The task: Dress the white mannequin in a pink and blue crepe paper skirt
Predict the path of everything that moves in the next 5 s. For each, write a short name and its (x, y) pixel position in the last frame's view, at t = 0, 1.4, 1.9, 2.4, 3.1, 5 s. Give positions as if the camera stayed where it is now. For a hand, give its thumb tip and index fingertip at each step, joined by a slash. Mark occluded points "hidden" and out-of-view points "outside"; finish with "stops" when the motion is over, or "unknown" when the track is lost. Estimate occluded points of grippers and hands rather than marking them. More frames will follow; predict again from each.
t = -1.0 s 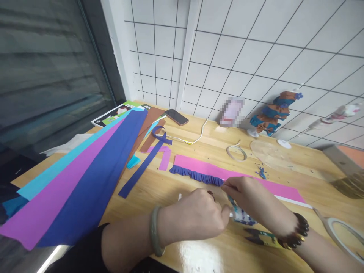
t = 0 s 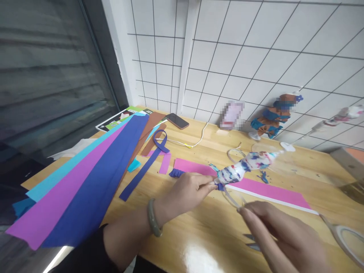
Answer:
white miniature mannequin on a stand: (227, 176) (231, 179) (226, 174) (223, 168) (225, 172) hidden
left hand: (215, 185)/(215, 192) (217, 188)/(218, 189) (214, 185)/(217, 185) (216, 185)/(213, 197) (218, 188)/(213, 202) unknown

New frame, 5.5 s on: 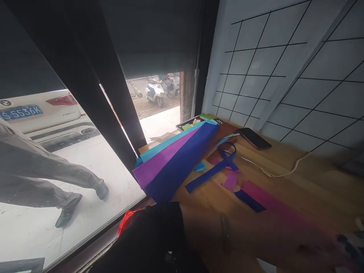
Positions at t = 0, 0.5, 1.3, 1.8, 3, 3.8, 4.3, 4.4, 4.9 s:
white miniature mannequin on a stand: (350, 246) outside (349, 235) (344, 230) (343, 227) (341, 224) (350, 234) (349, 233) (352, 235)
left hand: (333, 272)/(347, 272) (337, 271)/(325, 272) (338, 262)/(322, 263) (334, 250)/(328, 263) (334, 252)/(318, 260) (333, 247)/(312, 252) (327, 251)/(318, 256) (331, 252)/(318, 258) (345, 254)/(331, 261)

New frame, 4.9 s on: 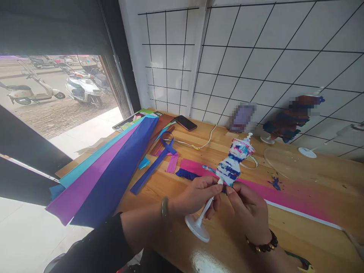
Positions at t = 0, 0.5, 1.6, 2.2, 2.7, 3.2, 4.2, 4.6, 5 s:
white miniature mannequin on a stand: (227, 171) (222, 165) (223, 165) (220, 163) (210, 153) (221, 164) (209, 157) (214, 162) (217, 166)
small blue crepe paper scrap: (231, 183) (227, 178) (229, 183) (221, 181) (248, 174) (219, 180) (214, 182) (221, 183) (217, 182)
left hand: (223, 186)/(221, 193) (219, 181)/(215, 185) (221, 181)/(217, 179) (214, 172)/(207, 184) (209, 164)/(211, 173) (214, 171)/(211, 181) (218, 178)/(209, 177) (217, 181)/(217, 183) (218, 187)/(214, 189)
right hand: (227, 190)/(229, 200) (238, 185)/(229, 199) (229, 189)/(232, 200) (222, 192)/(222, 200) (238, 182)/(236, 182) (219, 194)/(218, 198) (216, 189)/(213, 192) (219, 185)/(223, 198) (220, 182)/(224, 198)

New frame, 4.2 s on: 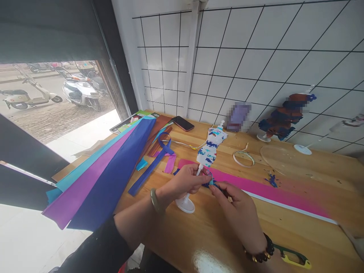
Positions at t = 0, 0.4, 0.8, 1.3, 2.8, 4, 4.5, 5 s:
white miniature mannequin on a stand: (205, 157) (210, 161) (214, 165) (207, 159) (211, 163) (206, 160) stops
small blue crepe paper scrap: (211, 181) (217, 182) (214, 181) (214, 183) (220, 183) (279, 175) (274, 174) (268, 173)
left hand: (214, 177)/(206, 176) (213, 180)/(214, 182) (215, 186)/(211, 188) (213, 182)/(207, 181) (212, 180)/(215, 182) (212, 178)/(213, 177) stops
right hand: (213, 188)/(210, 191) (216, 184)/(220, 197) (216, 181)/(221, 197) (212, 186)/(220, 201) (223, 189)/(221, 187) (287, 181)/(282, 181) (268, 170)/(268, 169) (281, 171)/(280, 176)

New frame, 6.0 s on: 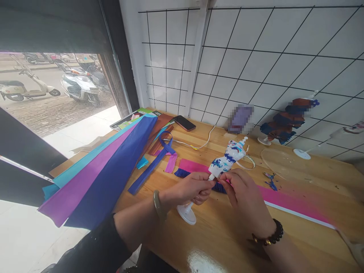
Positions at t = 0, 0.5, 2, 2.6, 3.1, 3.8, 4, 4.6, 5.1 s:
white miniature mannequin on a stand: (219, 167) (207, 155) (209, 158) (209, 158) (208, 157) stops
left hand: (217, 182)/(206, 187) (207, 171)/(216, 171) (208, 172)/(220, 172) (208, 173)/(219, 171) (209, 172)/(218, 171) (208, 172)/(218, 170) (208, 172)/(217, 169) (209, 173)/(217, 171) (217, 183)/(215, 173)
right hand: (221, 180)/(221, 184) (250, 180)/(251, 184) (278, 179)/(273, 183) (283, 189)/(277, 188) (279, 186)/(275, 186) (273, 178)/(268, 178) (274, 175)/(272, 177) (281, 182)/(279, 186) (252, 190)/(247, 183)

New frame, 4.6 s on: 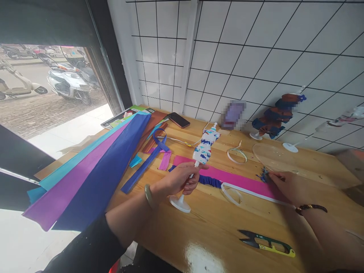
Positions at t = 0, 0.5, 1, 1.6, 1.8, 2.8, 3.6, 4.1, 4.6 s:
left hand: (202, 169)/(210, 167) (210, 179)/(208, 169) (209, 179)/(206, 167) (207, 177)/(204, 166) (208, 178)/(204, 166) stops
right hand: (271, 175)/(270, 179) (244, 184)/(238, 177) (215, 191)/(210, 178) (215, 193)/(210, 179) (217, 194)/(212, 179) (219, 191)/(214, 176) (212, 197)/(205, 181) (211, 195)/(206, 179) (221, 197)/(215, 180)

